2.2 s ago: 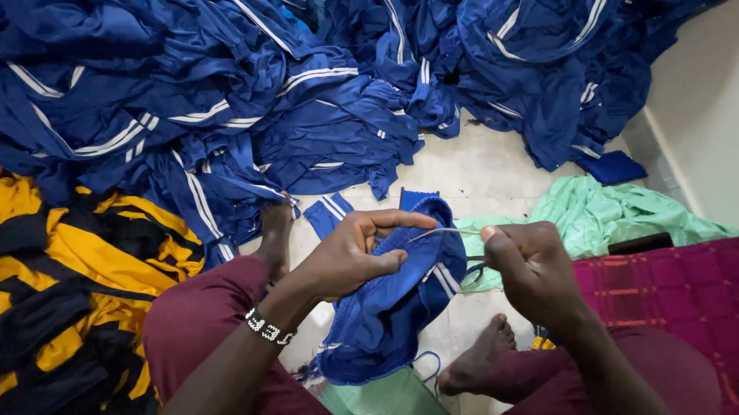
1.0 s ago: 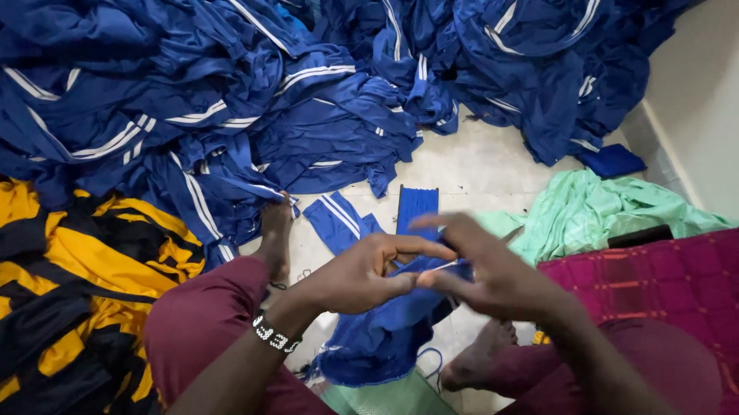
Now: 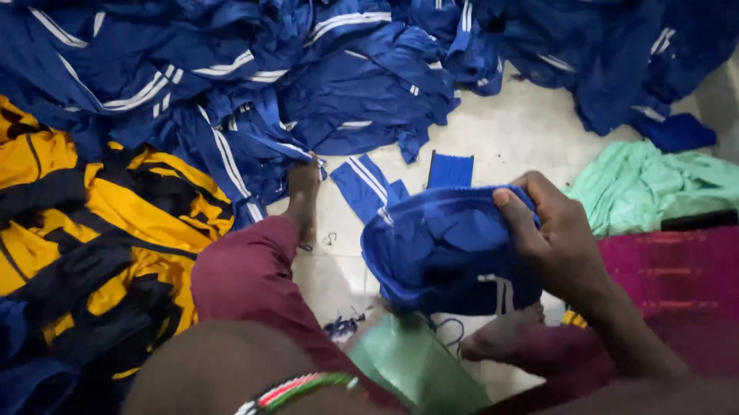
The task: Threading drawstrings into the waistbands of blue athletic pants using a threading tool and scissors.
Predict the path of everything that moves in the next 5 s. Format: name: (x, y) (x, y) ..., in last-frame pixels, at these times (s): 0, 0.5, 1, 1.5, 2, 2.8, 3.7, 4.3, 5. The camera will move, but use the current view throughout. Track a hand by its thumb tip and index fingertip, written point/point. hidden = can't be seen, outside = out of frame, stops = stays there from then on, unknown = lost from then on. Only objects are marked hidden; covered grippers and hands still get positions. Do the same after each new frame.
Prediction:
blue athletic pants with white stripes: (450, 251) (463, 243) (460, 224) (471, 256) (485, 237) (491, 237) (475, 264) (447, 250) (469, 246)
blue drawstring cord: (448, 331) (443, 329) (430, 318) (428, 320) (427, 322) (435, 327) (445, 332) (453, 337) (461, 341)
right hand: (499, 192)/(501, 211) (525, 173)/(518, 193) (536, 148)/(532, 177) (513, 181)/(505, 165) (551, 153)/(550, 169) (533, 155)/(545, 161) (576, 158)/(470, 196) (466, 196)/(478, 193) (497, 165)/(501, 167)

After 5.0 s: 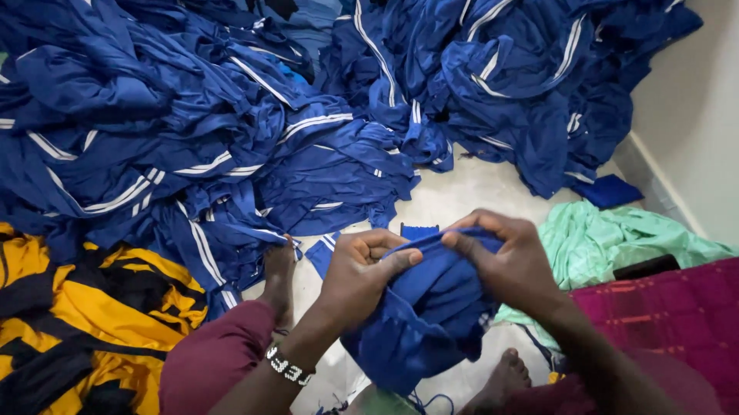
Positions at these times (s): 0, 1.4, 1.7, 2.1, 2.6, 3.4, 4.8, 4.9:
blue athletic pants with white stripes: (427, 309) (423, 308) (420, 310) (414, 316) (419, 315) (416, 323) (421, 307) (417, 321)
blue drawstring cord: (430, 402) (416, 405) (410, 407) (413, 403) (421, 398) (415, 404) (421, 405) (423, 398)
left hand: (420, 254)/(418, 252) (412, 256)/(411, 256) (414, 260)/(411, 262) (405, 258)/(407, 261) (401, 278)/(411, 241) (412, 267)/(416, 265) (419, 259)/(420, 253) (426, 264)/(429, 260)
right hand: (439, 237)/(443, 238) (435, 245)/(436, 240) (435, 245)/(440, 251) (424, 257)/(416, 256) (415, 266)/(422, 260) (411, 259)/(400, 247) (439, 233)/(444, 242) (412, 255)/(418, 239)

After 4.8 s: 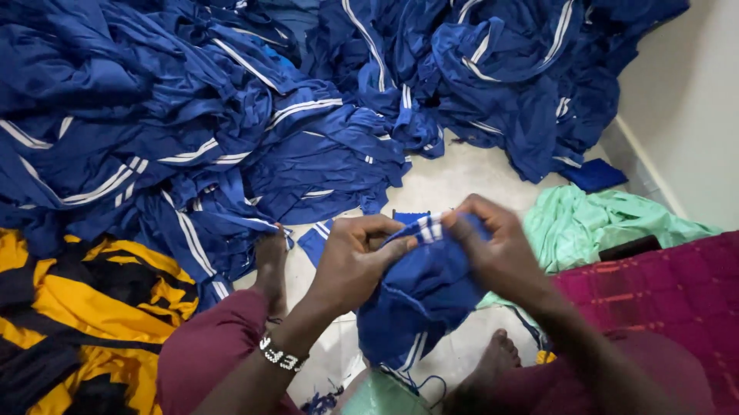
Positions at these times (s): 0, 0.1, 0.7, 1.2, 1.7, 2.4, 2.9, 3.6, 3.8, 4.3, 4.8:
blue athletic pants with white stripes: (420, 290) (417, 304) (428, 293) (420, 250) (435, 290) (432, 286) (427, 317) (434, 251) (417, 285) (409, 274) (419, 296)
blue drawstring cord: (423, 385) (424, 378) (421, 384) (413, 381) (411, 382) (413, 379) (432, 387) (412, 376) (414, 373) (412, 374) (427, 378)
left hand: (419, 242)/(419, 237) (426, 247)/(428, 244) (420, 248)/(432, 239) (343, 227)/(366, 209) (437, 238)/(438, 244) (389, 267)/(429, 226) (421, 249)/(423, 248) (361, 203)/(343, 244) (395, 232)/(385, 264) (381, 227)/(359, 261) (404, 228)/(407, 224)
right hand: (438, 216)/(442, 225) (411, 239)/(417, 222) (445, 217)/(449, 214) (498, 194)/(504, 184) (458, 212)/(455, 206) (452, 219)/(460, 206) (414, 220)/(421, 238) (539, 183)/(532, 204) (453, 263)/(480, 256) (462, 250)/(461, 208) (408, 216)/(410, 207)

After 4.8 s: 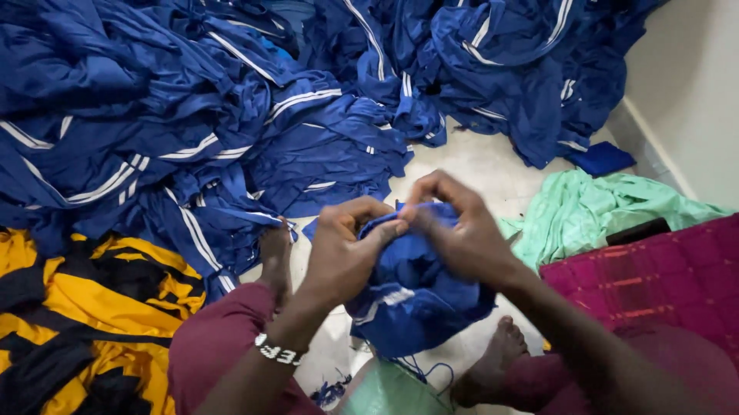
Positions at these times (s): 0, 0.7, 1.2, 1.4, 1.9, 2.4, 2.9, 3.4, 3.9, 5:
blue athletic pants with white stripes: (418, 290) (420, 276) (420, 288) (408, 288) (409, 257) (418, 290) (413, 304) (407, 284) (400, 305) (438, 288)
blue drawstring cord: (427, 372) (419, 371) (420, 372) (417, 368) (407, 365) (419, 379) (423, 378) (418, 378) (428, 384) (424, 371)
left hand: (401, 222)/(404, 217) (410, 227)/(412, 218) (412, 232)/(415, 234) (406, 228)/(407, 229) (350, 247)/(386, 216) (417, 237)/(419, 236) (415, 251)/(414, 255) (380, 251)/(402, 231) (401, 252)/(405, 244) (441, 242)/(449, 242)
right hand: (404, 209)/(406, 200) (439, 203)/(440, 193) (428, 219)/(419, 213) (407, 230)/(406, 215) (490, 190)/(496, 201) (441, 216)/(431, 204) (412, 235)/(419, 240) (431, 217)/(430, 215) (393, 250)/(399, 227) (443, 223)/(443, 216)

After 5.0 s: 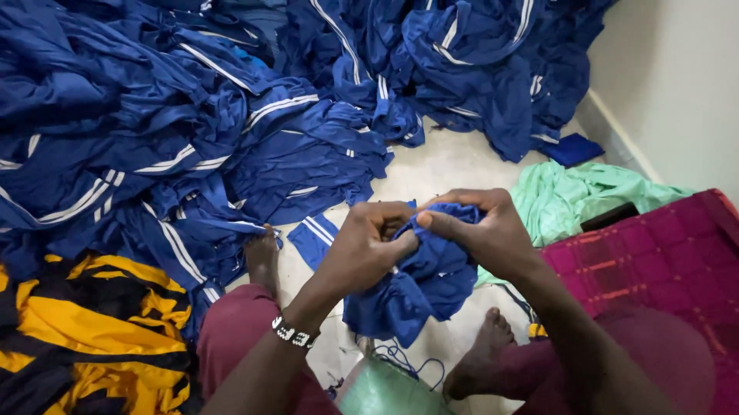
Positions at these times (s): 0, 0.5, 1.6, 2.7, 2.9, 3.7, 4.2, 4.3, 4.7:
blue athletic pants with white stripes: (416, 279) (422, 283) (414, 253) (376, 292) (402, 278) (441, 266) (435, 271) (421, 262) (426, 274)
blue drawstring cord: (406, 361) (410, 357) (401, 362) (399, 374) (402, 371) (422, 356) stops
left hand: (417, 235)/(424, 235) (424, 233)/(428, 238) (391, 205)/(376, 245) (378, 229)/(382, 233) (385, 231)/(385, 231) (422, 226)/(430, 219) (411, 224)/(422, 213) (390, 230)/(412, 209) (422, 232)/(423, 232)
right hand: (416, 216)/(416, 209) (426, 213)/(436, 222) (486, 178)/(481, 182) (385, 237)/(405, 252) (404, 216)/(409, 232) (449, 196)/(457, 202) (415, 219)/(421, 202) (432, 205)/(439, 190) (415, 211)/(413, 198)

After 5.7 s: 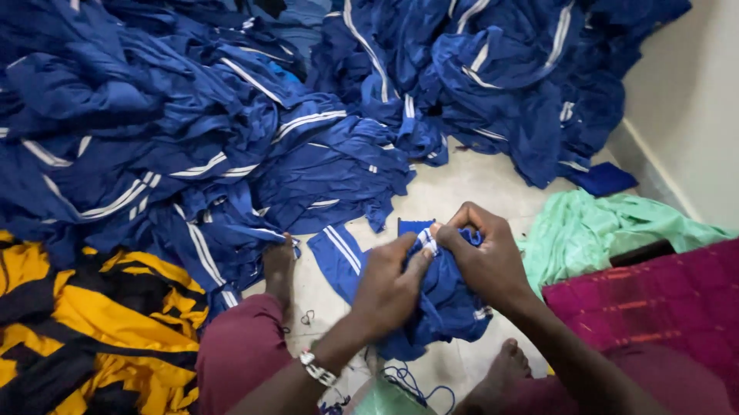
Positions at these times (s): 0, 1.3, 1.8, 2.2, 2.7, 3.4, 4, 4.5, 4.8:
blue athletic pants with white stripes: (439, 300) (407, 284) (430, 282) (379, 306) (400, 313) (391, 320) (410, 302) (403, 306) (411, 310)
blue drawstring cord: (411, 386) (384, 389) (374, 385) (365, 382) (372, 385) (383, 396) (398, 400) (406, 404) (409, 406)
left hand: (424, 249)/(427, 258) (398, 231)/(389, 251) (444, 310)/(407, 346) (380, 251)/(383, 247) (380, 262)/(387, 249) (389, 254)/(399, 251) (390, 255)/(400, 251) (396, 249)/(401, 249) (408, 260)/(412, 253)
right hand: (431, 228)/(441, 239) (453, 243)/(459, 242) (487, 241)/(472, 223) (395, 256)/(408, 263) (389, 258)/(385, 236) (377, 261)/(384, 218) (423, 224)/(425, 228) (403, 245)/(403, 229) (407, 252)/(410, 245)

